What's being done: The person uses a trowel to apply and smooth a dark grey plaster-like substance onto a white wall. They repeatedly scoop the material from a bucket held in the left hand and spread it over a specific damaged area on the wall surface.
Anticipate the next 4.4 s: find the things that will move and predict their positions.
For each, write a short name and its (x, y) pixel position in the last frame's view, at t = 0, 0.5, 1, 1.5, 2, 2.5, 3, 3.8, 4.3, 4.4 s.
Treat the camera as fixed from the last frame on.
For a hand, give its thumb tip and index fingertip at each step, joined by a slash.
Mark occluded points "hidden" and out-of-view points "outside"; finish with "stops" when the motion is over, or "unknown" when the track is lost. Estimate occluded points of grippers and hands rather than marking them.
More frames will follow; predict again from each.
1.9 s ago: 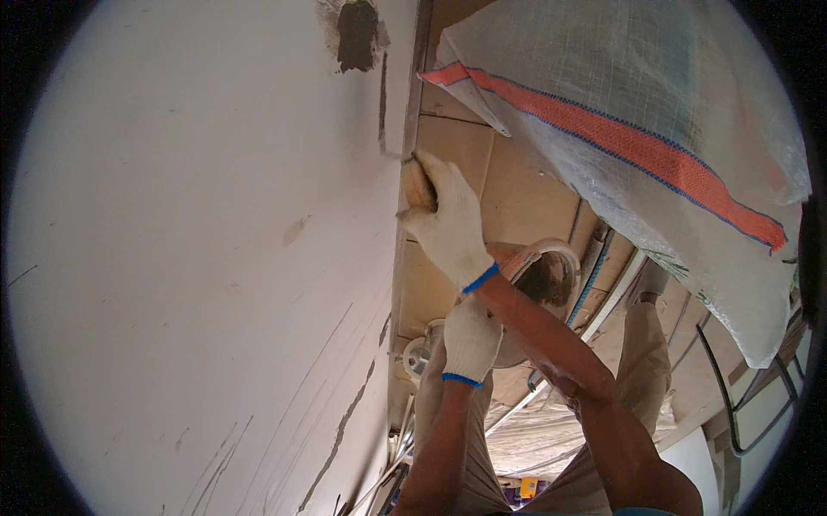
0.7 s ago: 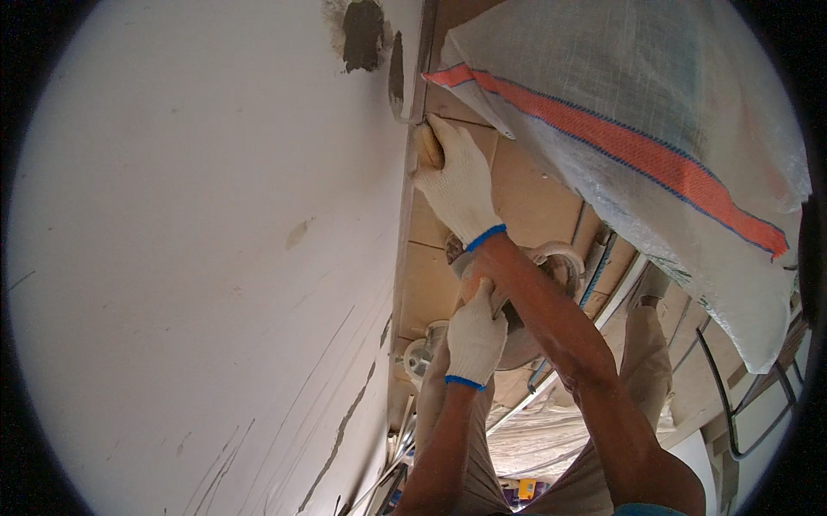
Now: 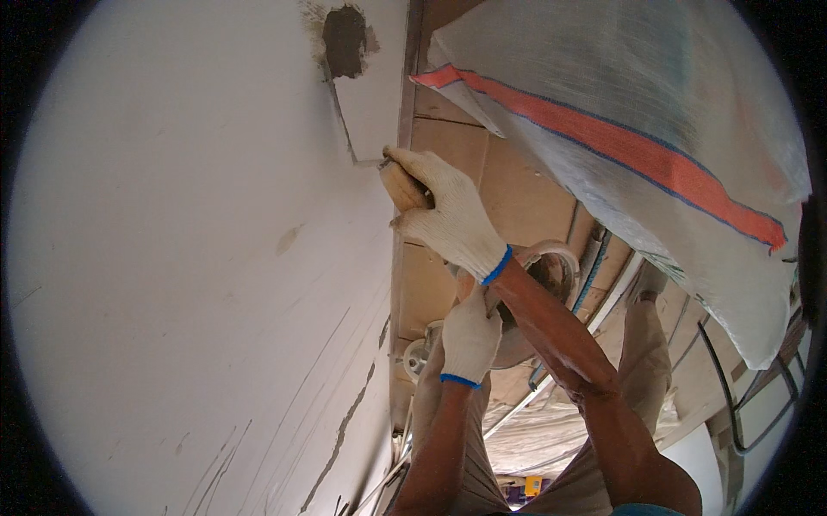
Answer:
metal trowel with wooden handle: (350, 144) (373, 92) (363, 128) (326, 123) (350, 87) (361, 81) (354, 128) (343, 126) (382, 115) (379, 105)
left hand: (493, 309)/(485, 290) (488, 306)/(480, 279) (489, 308)/(484, 311) (490, 309)/(482, 298) (493, 308)/(486, 302) (489, 307)/(482, 302) (489, 312)/(483, 307) (490, 312)/(481, 297) (494, 305)/(485, 298) (493, 305)/(485, 290)
right hand: (402, 222)/(395, 152) (386, 168)/(405, 109) (390, 212)/(405, 142) (354, 214)/(370, 142) (367, 173)/(389, 106) (381, 165)/(398, 103) (387, 210)/(397, 148) (385, 204)/(389, 140) (405, 182)/(417, 134) (401, 168)/(412, 124)

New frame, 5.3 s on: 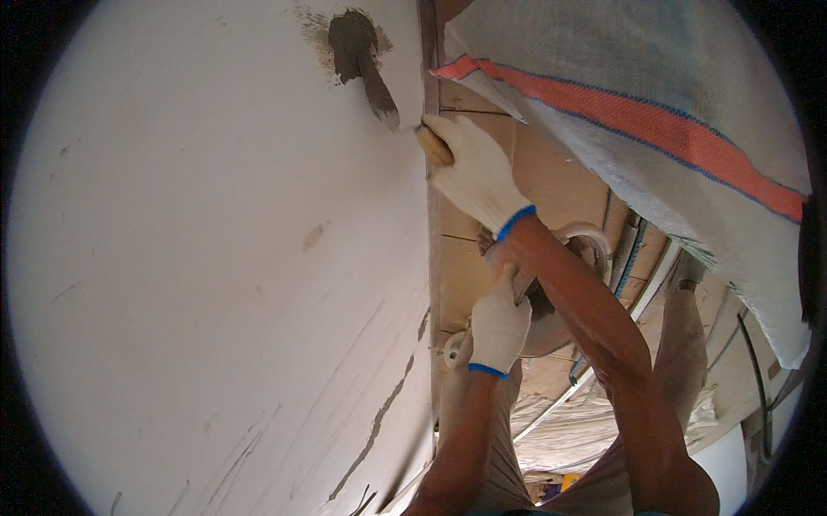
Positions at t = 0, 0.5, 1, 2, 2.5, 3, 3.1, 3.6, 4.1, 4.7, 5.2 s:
metal trowel with wooden handle: (386, 112) (592, 244) (567, 294) (559, 295) (557, 305) (573, 292) (568, 263) (445, 99) (404, 86) (392, 82) (364, 91)
orange bucket of grey plaster: (549, 286) (538, 276) (547, 284) (549, 291) (549, 285) (529, 282) (533, 278) (545, 283) stops
left hand: (520, 299)/(508, 264) (503, 300)/(492, 289) (510, 307)/(501, 295) (511, 311)/(504, 300) (510, 308)/(502, 297) (493, 310)/(484, 301) (500, 307)/(492, 297) (507, 305)/(496, 294) (505, 306)/(491, 288) stops
right hand: (433, 169)/(430, 122) (627, 321)/(625, 271) (621, 296)/(603, 280) (600, 290)/(587, 280) (591, 299)/(588, 291) (626, 319)/(611, 289) (622, 312)/(605, 271) (506, 187)/(490, 122) (452, 159)/(448, 104) (430, 135)/(431, 98) (393, 163)/(398, 114)

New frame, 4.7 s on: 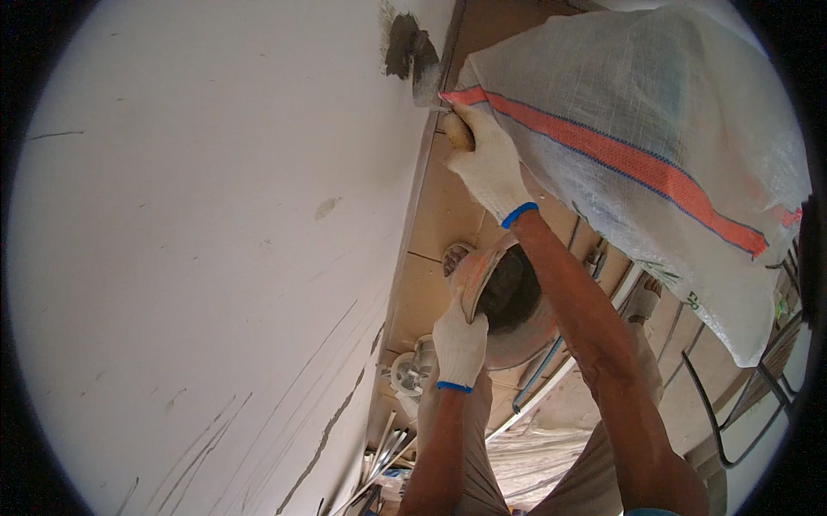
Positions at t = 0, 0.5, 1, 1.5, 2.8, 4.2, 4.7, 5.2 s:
metal trowel with wooden handle: (428, 86) (402, 87) (392, 94) (406, 109) (388, 93) (398, 90) (411, 86) (401, 111)
right hand: (448, 142)/(456, 111) (408, 160)/(425, 116) (398, 173)/(415, 134) (414, 191)/(436, 137) (399, 168)/(417, 112) (410, 164)/(422, 113) (422, 158)/(437, 106) (419, 192)/(438, 127)

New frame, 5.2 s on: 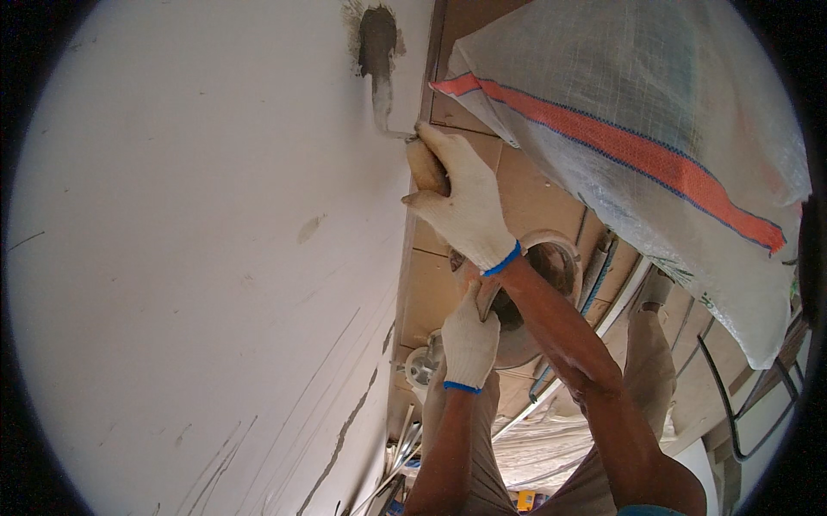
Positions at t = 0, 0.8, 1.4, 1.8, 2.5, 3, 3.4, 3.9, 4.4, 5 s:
metal trowel with wooden handle: (384, 112) (386, 81) (390, 80) (366, 105) (395, 97) (379, 121) (401, 120) (367, 138) (395, 109) (386, 129)
left hand: (491, 313)/(476, 287) (490, 312)/(472, 279) (492, 311)/(477, 279) (498, 304)/(486, 300) (492, 309)/(480, 278) (496, 308)/(487, 307) (501, 305)/(490, 301) (498, 318)/(488, 314) (504, 310)/(496, 300) (506, 316)/(494, 317)
right hand: (412, 197)/(425, 126) (404, 157)/(415, 98) (408, 158)/(421, 98) (394, 188)/(400, 122) (409, 169)/(424, 113) (397, 199)/(404, 140) (411, 193)/(427, 139) (395, 220)/(402, 157) (407, 180)/(422, 128) (408, 200)/(415, 147)

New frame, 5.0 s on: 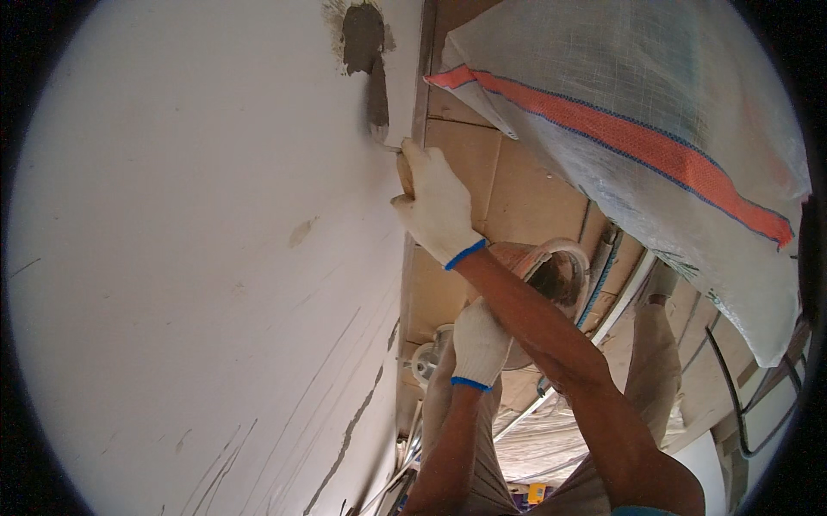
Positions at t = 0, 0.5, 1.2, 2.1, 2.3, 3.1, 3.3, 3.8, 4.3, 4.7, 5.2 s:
metal trowel with wooden handle: (380, 126) (358, 113) (356, 78) (338, 142) (359, 113) (407, 91) (392, 87) (377, 78) (348, 90) (381, 72) (358, 92)
left hand: (508, 313)/(497, 313) (506, 312)/(498, 305) (506, 313)/(499, 306) (506, 315)/(498, 310) (507, 314)/(500, 310) (506, 308)/(498, 285) (508, 309)/(501, 305) (507, 317)/(499, 317) stops
right hand: (405, 198)/(410, 144) (378, 194)/(388, 131) (387, 159)/(390, 94) (388, 221)/(382, 158) (396, 191)/(400, 128) (416, 167)/(434, 119) (407, 162)/(422, 114) (396, 145)/(410, 101) (376, 163)/(387, 107) (397, 136)/(411, 92) (391, 158)/(400, 108)

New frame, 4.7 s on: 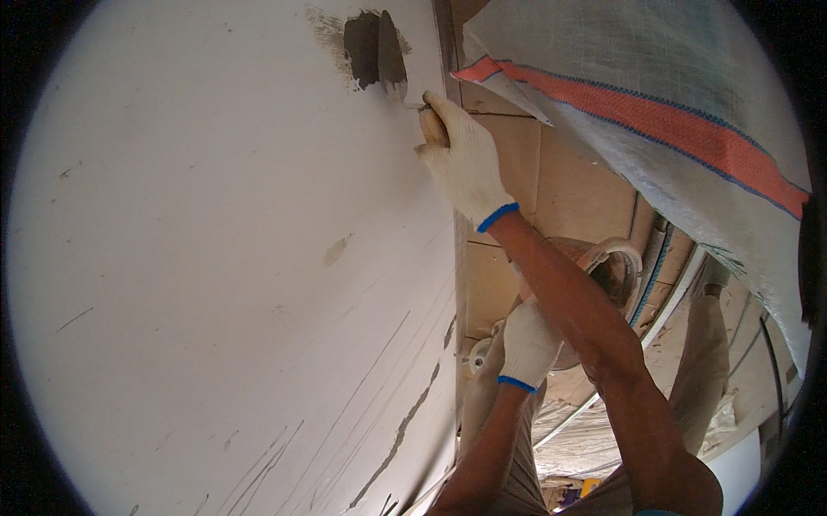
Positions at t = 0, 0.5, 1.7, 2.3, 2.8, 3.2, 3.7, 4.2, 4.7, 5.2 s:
metal trowel with wooden handle: (394, 81) (375, 106) (409, 103) (400, 102) (403, 113) (407, 125) (413, 113) (403, 155) (409, 109) (422, 128)
left hand: (557, 315)/(551, 316) (556, 317)/(548, 316) (560, 311)/(554, 308) (571, 321)/(560, 317) (571, 321)/(563, 319) stops
right hand: (422, 143)/(430, 97) (419, 167)/(419, 115) (438, 164)/(442, 117) (427, 161)/(431, 116) (434, 172)/(434, 128) (444, 189)/(441, 136) (442, 175)/(445, 126) (445, 218)/(442, 162) (438, 172)/(441, 126) (448, 188)/(453, 139)

